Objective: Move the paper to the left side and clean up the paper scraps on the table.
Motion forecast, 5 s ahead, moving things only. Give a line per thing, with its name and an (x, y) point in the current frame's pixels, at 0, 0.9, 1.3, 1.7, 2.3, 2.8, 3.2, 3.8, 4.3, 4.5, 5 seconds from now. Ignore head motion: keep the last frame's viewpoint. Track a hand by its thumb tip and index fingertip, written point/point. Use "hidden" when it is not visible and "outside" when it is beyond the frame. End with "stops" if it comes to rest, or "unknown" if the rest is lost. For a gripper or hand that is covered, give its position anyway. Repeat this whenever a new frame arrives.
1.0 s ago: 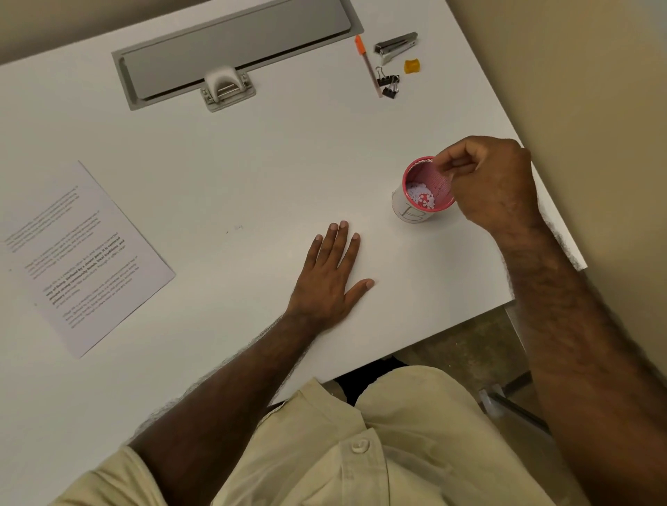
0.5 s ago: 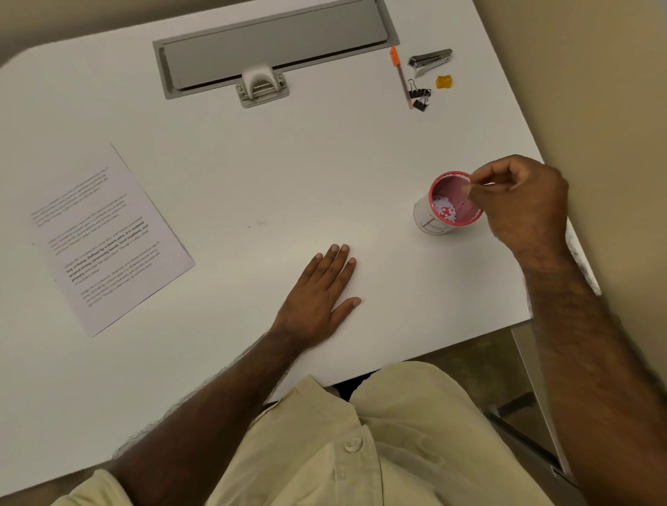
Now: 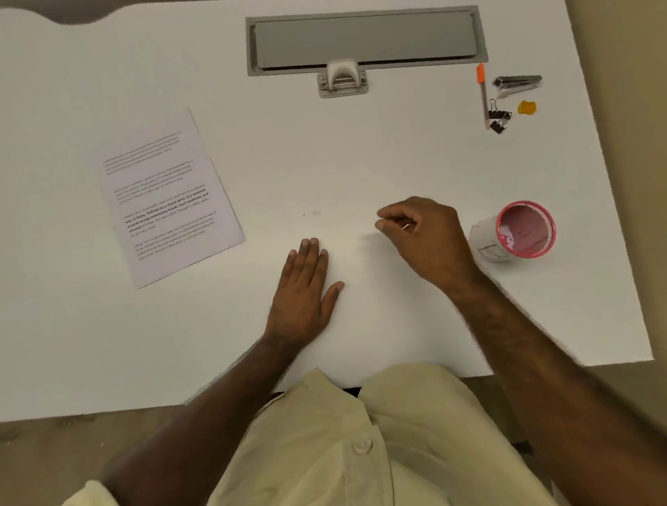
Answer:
small pinch of white paper scraps: (316, 213) (316, 213) (311, 213) (310, 217) (339, 218) hidden hidden hidden hidden hidden hidden
left hand: (335, 283)/(319, 249) (298, 240)/(286, 209) (294, 242)/(284, 211) (294, 242)/(284, 212) (318, 275)/(306, 243) (379, 294)/(373, 255) (382, 295)/(377, 255) (383, 294)/(378, 255) (369, 296)/(367, 256) (344, 298)/(339, 257) (329, 299)/(322, 258)
right hand: (381, 223)/(381, 216) (319, 227)/(324, 195) (309, 217)/(308, 205) (310, 217)/(309, 216) (353, 217)/(348, 233) (477, 199)/(469, 209) (543, 212)/(536, 216) (526, 226)/(534, 220) (436, 207)/(442, 206) (365, 215)/(369, 213) (309, 222)/(311, 218)

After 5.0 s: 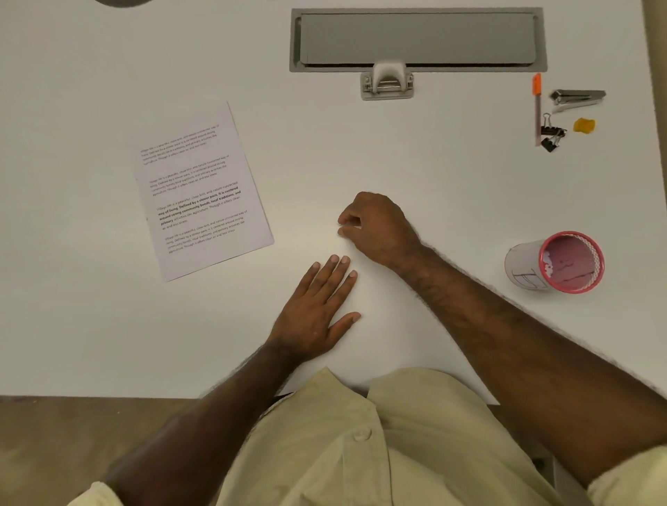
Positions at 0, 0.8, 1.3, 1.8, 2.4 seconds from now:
right hand: (342, 230)/(343, 226) (404, 234)/(394, 240) (581, 253)/(566, 257) (589, 263)/(590, 259) (611, 270)/(599, 258)

